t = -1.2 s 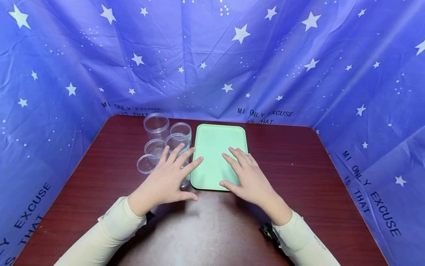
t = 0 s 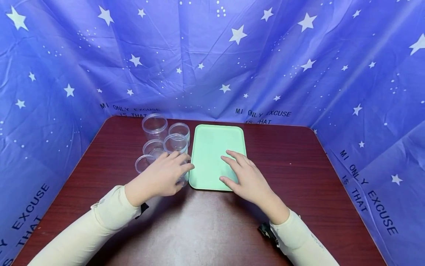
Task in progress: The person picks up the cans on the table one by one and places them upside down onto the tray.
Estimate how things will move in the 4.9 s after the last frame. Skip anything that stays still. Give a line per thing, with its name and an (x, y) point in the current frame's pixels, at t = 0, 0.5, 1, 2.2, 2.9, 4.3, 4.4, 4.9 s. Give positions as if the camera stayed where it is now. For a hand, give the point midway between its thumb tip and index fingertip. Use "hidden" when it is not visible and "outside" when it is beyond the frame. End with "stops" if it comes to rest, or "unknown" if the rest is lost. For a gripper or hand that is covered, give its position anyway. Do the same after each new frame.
small clear plastic can: (180, 174) (180, 175) (180, 174) (187, 169) (197, 161) (210, 162) stops
left hand: (193, 175) (190, 176) (187, 172) (187, 171) (192, 162) (202, 162) stops
right hand: (226, 168) (227, 168) (227, 167) (238, 159) (241, 157) (232, 165) stops

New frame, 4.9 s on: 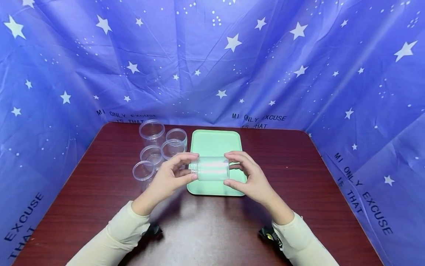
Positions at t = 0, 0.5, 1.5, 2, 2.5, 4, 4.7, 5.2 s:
small clear plastic can: (211, 168) (214, 171) (229, 152) (231, 136) (229, 131) stops
left hand: (202, 168) (206, 172) (205, 178) (207, 184) (207, 186) stops
right hand: (231, 170) (233, 171) (246, 149) (244, 130) (239, 123) (232, 124) stops

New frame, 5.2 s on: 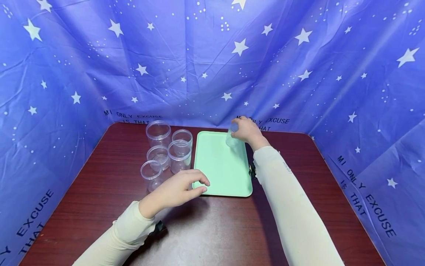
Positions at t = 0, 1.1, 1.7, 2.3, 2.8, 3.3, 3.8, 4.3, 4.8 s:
left hand: (212, 188) (213, 188) (213, 187) (212, 188) (201, 182) (183, 174) (174, 171) (168, 171) (166, 172)
right hand: (237, 128) (234, 123) (234, 128) (242, 149) (243, 154) stops

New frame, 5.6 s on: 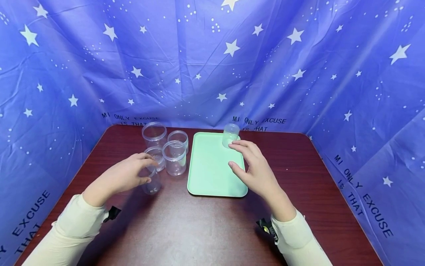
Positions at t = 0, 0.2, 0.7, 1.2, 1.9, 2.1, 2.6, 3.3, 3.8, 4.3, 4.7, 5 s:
tall clear plastic can: (149, 178) (148, 178) (153, 180) (161, 179) (176, 169) (182, 166) (192, 162) (197, 160) (201, 160) (202, 161) (204, 161) (206, 160)
left hand: (159, 174) (158, 174) (160, 175) (162, 174) (174, 163) (177, 160) (181, 156) (184, 154) (186, 155) (188, 156) (190, 158) (191, 159)
right hand: (235, 156) (235, 155) (235, 155) (233, 158) (235, 156) (235, 156) (234, 157) (228, 163) (226, 164) (228, 163) stops

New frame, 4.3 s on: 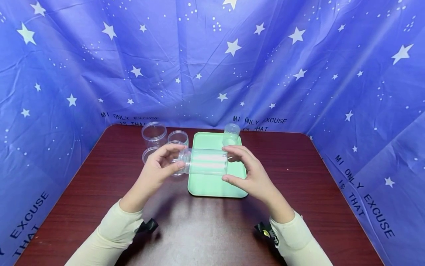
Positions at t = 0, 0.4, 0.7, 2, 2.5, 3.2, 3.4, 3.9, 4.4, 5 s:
tall clear plastic can: (203, 162) (206, 162) (207, 161) (216, 142) (212, 128) (208, 120) (207, 121) (210, 127) (210, 131) (206, 132)
left hand: (189, 157) (191, 159) (193, 160) (196, 169) (203, 181) (208, 190) (208, 193) (208, 196) (208, 201) (207, 202)
right hand: (229, 164) (230, 163) (232, 163) (239, 140) (228, 123) (218, 112) (216, 112) (217, 119) (215, 121) (211, 124)

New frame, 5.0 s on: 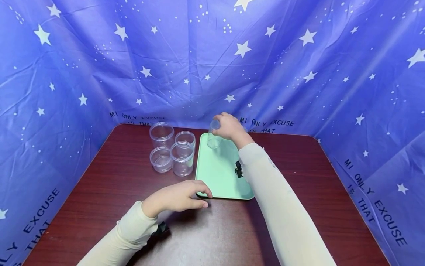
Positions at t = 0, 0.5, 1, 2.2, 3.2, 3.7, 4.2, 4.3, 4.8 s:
left hand: (214, 203) (215, 203) (215, 203) (214, 203) (213, 197) (214, 196) (216, 198) (217, 198) (216, 191)
right hand: (218, 125) (216, 125) (216, 124) (218, 118) (226, 134) (233, 154) (235, 160) stops

